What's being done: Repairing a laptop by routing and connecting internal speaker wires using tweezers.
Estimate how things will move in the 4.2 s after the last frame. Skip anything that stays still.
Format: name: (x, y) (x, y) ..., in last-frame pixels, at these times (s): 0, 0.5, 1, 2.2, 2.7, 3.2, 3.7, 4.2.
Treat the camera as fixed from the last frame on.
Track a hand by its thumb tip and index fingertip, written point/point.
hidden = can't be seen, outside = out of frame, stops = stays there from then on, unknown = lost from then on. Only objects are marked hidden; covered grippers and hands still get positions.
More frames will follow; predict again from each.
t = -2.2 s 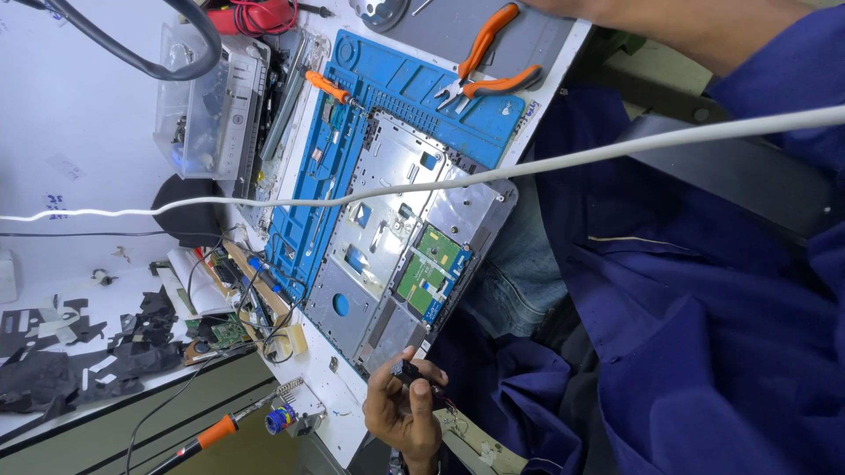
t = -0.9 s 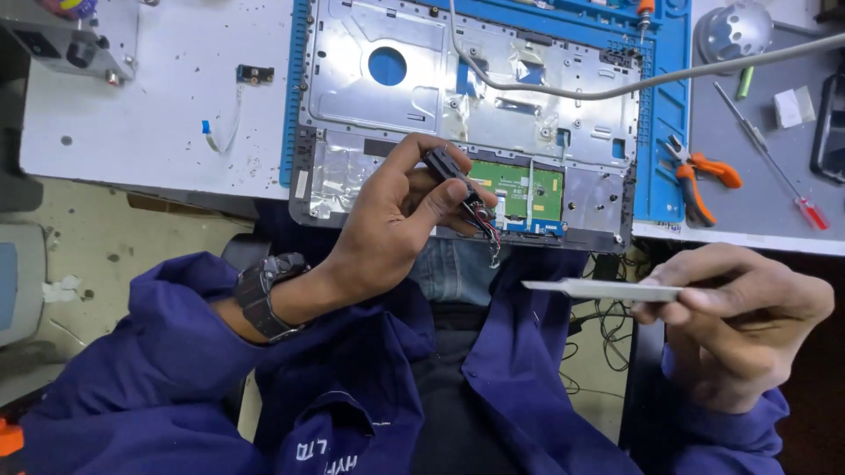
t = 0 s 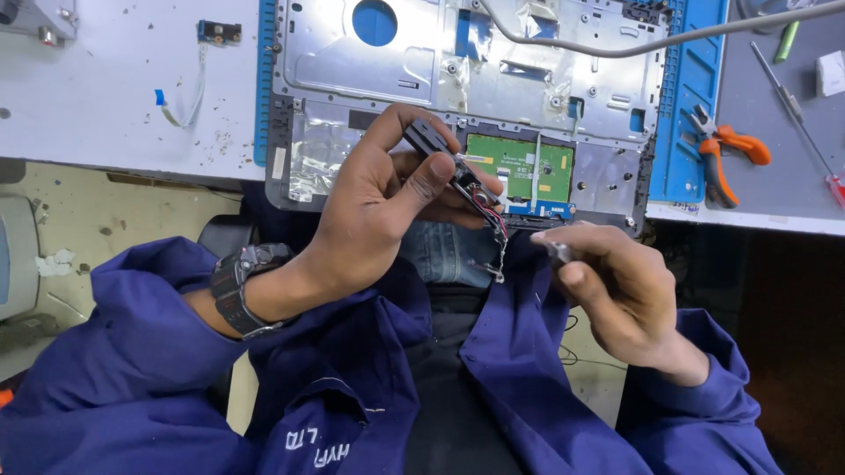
black laptop speaker with wires: (446, 162) (458, 182) (458, 185) (460, 189) (464, 199) (460, 191) (467, 189) (478, 219)
long metal tweezers: (560, 252) (535, 242) (530, 247) (520, 232) (511, 229) (508, 232) (526, 244) (659, 339)
left hand: (449, 164)/(456, 155) (469, 191)/(467, 169) (473, 196)/(470, 174) (474, 200)/(471, 174) (472, 207)/(476, 188) (476, 202)/(472, 182) (483, 205)/(479, 178) (488, 220)/(503, 202)
right hand: (564, 272)/(551, 238) (537, 252)/(520, 220) (538, 260)/(518, 232) (574, 257)/(537, 223) (562, 256)/(527, 221) (561, 260)/(522, 223) (564, 250)/(545, 233) (638, 351)/(641, 316)

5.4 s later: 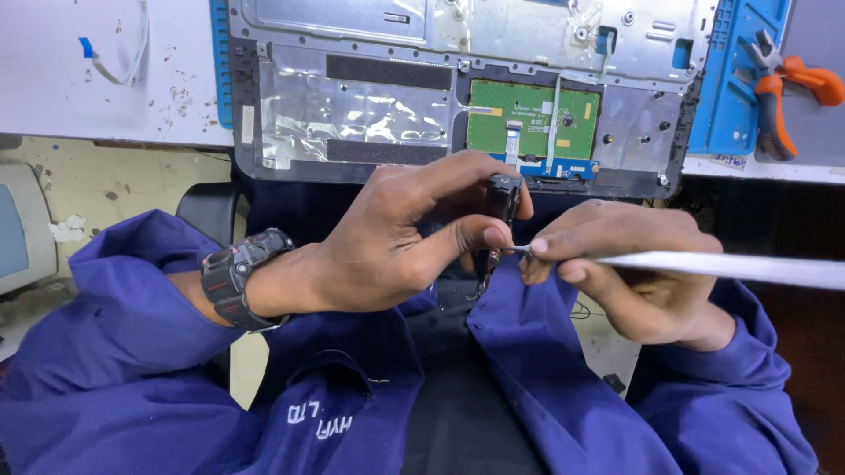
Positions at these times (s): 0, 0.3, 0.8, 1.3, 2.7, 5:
long metal tweezers: (687, 263) (685, 282) (692, 318) (694, 277) (683, 263) hidden
left hand: (510, 227)/(527, 209) (510, 230)/(530, 211) (509, 227)/(545, 174) (497, 230)/(541, 167) (511, 233)/(539, 174) (519, 266)/(545, 208)
right hand: (565, 265)/(544, 243) (570, 276)/(548, 253) (586, 290)/(567, 260) (588, 267)/(563, 244) (631, 270)/(578, 234) unknown

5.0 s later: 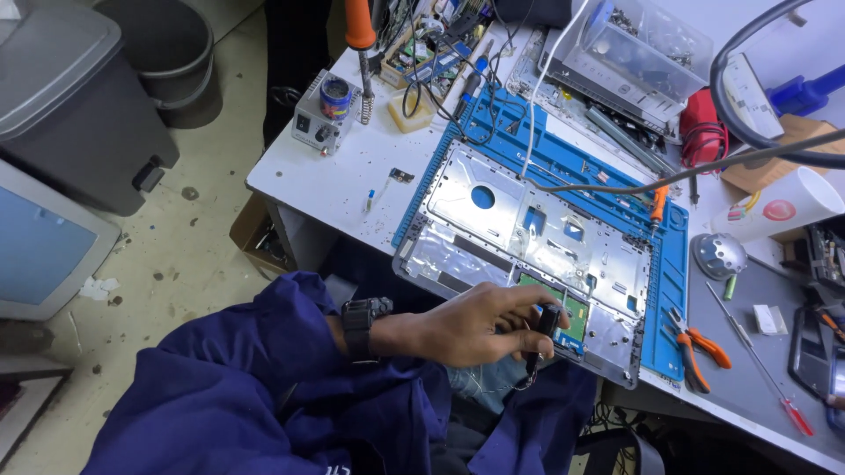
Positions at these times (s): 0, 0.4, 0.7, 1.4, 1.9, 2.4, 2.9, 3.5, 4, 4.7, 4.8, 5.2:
black laptop speaker with wires: (543, 332) (544, 332) (546, 346) (542, 319) (533, 342) (533, 341) (534, 339) (525, 344) (519, 310) (536, 327) stops
long metal tweezers: hidden outside outside (649, 366) (481, 122) (459, 82) (433, 62) (391, 65) (444, 459) (619, 411) (617, 408) (621, 398)
smartphone in blue case: (837, 369) outside outside (542, 403) (382, 169) (365, 130) (333, 130) (279, 113) hidden hidden hidden hidden
left hand: (551, 355)/(567, 328) (551, 354)/(566, 331) (542, 360)/(568, 341) (544, 344)/(554, 325) (543, 350)/(550, 343) (546, 348)/(553, 335) (547, 347)/(555, 331) (541, 348)/(555, 324) (527, 314)/(533, 301) (530, 336)/(551, 317) (527, 337)/(548, 319) (531, 344)/(545, 321)

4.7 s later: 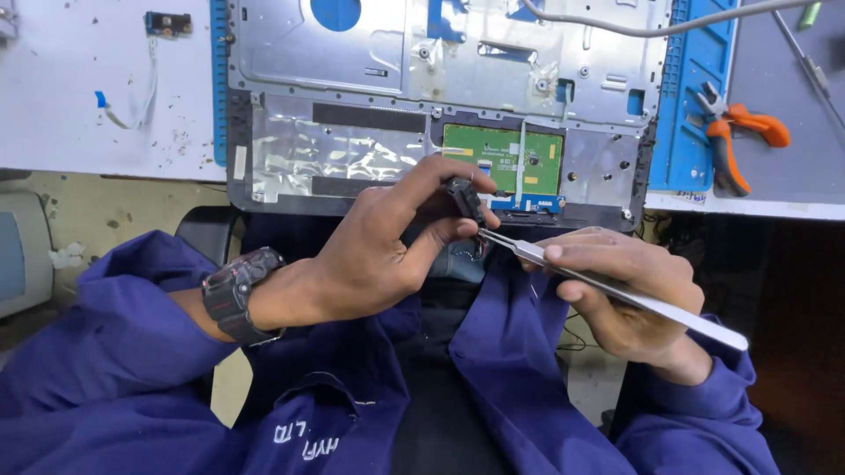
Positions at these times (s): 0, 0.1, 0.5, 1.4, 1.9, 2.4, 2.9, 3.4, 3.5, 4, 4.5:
black laptop speaker with wires: (469, 207) (466, 205) (464, 210) (465, 212) (463, 213) (463, 215) (464, 218) (473, 235) (472, 235) (469, 224) (467, 220)
long metal tweezers: (614, 289) (609, 291) (615, 277) (608, 301) (616, 301) (613, 282) (607, 287) (591, 334) (593, 333) (618, 296) (607, 244)
left hand: (464, 221)/(488, 187) (461, 224)/(485, 190) (467, 235)/(477, 198) (471, 237)/(480, 201) (464, 233)/(473, 200) (471, 241)/(475, 199) (466, 240)/(477, 205) (473, 255)/(486, 234) (473, 256)/(487, 234) (474, 252)/(480, 210) (474, 245)/(477, 206)
right hand: (566, 287)/(561, 248) (555, 288)/(548, 254) (572, 280)/(560, 239) (563, 289)/(556, 263) (575, 299)/(564, 270) (568, 281)/(560, 248) (565, 289)/(553, 260) (552, 328)/(543, 298) (552, 327)/(545, 296) (575, 297)/(563, 261) (577, 242)/(559, 231)

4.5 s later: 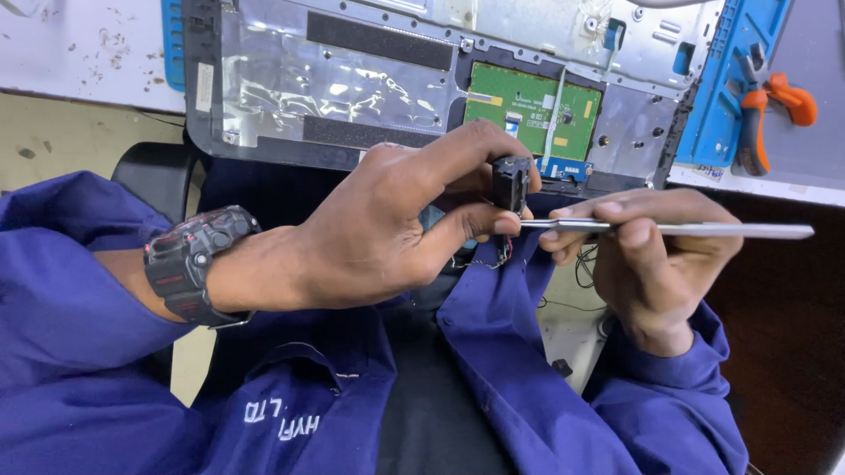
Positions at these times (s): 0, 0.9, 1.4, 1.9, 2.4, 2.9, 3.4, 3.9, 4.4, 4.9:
black laptop speaker with wires: (511, 191) (500, 181) (498, 176) (506, 187) (498, 176) (493, 173) (491, 179) (477, 175) (480, 186) (481, 187)
long metal tweezers: (663, 230) (646, 223) (656, 226) (677, 265) (678, 250) (667, 244) (670, 246) (669, 256) (674, 264) (685, 280)
left hand: (514, 221)/(528, 175) (513, 205)/(514, 165) (514, 195)/(509, 160) (509, 201)/(534, 176) (516, 205)/(515, 159) (518, 204)/(503, 159) (514, 210)/(505, 166) (509, 221)/(513, 143) (510, 231)/(521, 222) (513, 225)/(518, 231)
right hand: (629, 225)/(602, 209) (640, 235)/(605, 212) (666, 239)/(626, 213) (666, 282)/(628, 252) (667, 260)/(632, 222) (641, 251)/(610, 224) (653, 255)/(619, 229) (646, 272)/(616, 241) (651, 283)/(619, 251) (664, 291)/(631, 247)

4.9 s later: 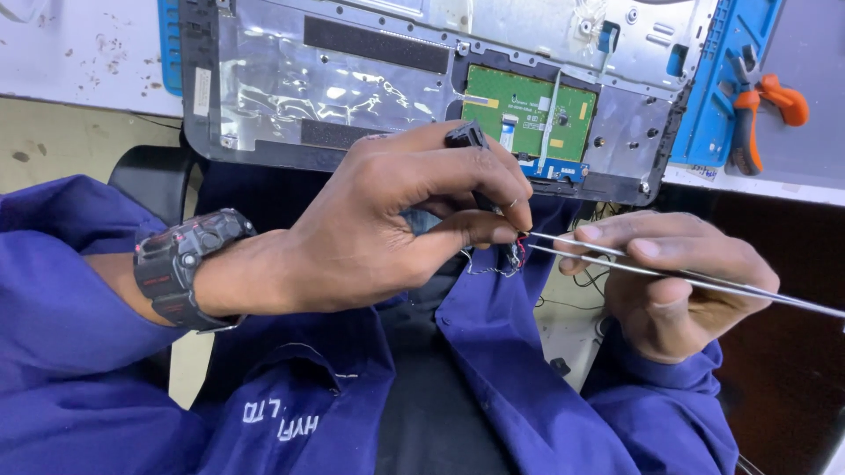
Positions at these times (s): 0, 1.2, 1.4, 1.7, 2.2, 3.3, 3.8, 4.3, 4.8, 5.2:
black laptop speaker with wires: (483, 185) (492, 186) (489, 187) (488, 192) (490, 193) (499, 195) (494, 202) (495, 223) (499, 229) (492, 224)
long metal tweezers: (687, 277) (671, 260) (665, 257) (680, 250) (680, 254) (614, 331) (631, 333) (655, 333) (656, 325) (634, 303)
left hand: (515, 223)/(520, 229) (521, 250)/(536, 251) (520, 251)/(528, 252) (512, 235)/(525, 245) (512, 229)/(536, 231) (509, 218)/(548, 172) (521, 240)/(541, 167) (518, 243)/(546, 194) (491, 234)/(547, 212) (511, 238)/(535, 223)
right hand: (666, 288)/(632, 244) (647, 274)/(615, 240) (642, 270)/(610, 240) (669, 256)/(633, 231) (703, 245)/(639, 243) (524, 249)/(544, 235) (547, 245)/(563, 231) (557, 243)/(571, 234) (544, 247)/(569, 232) (534, 245)/(544, 228)

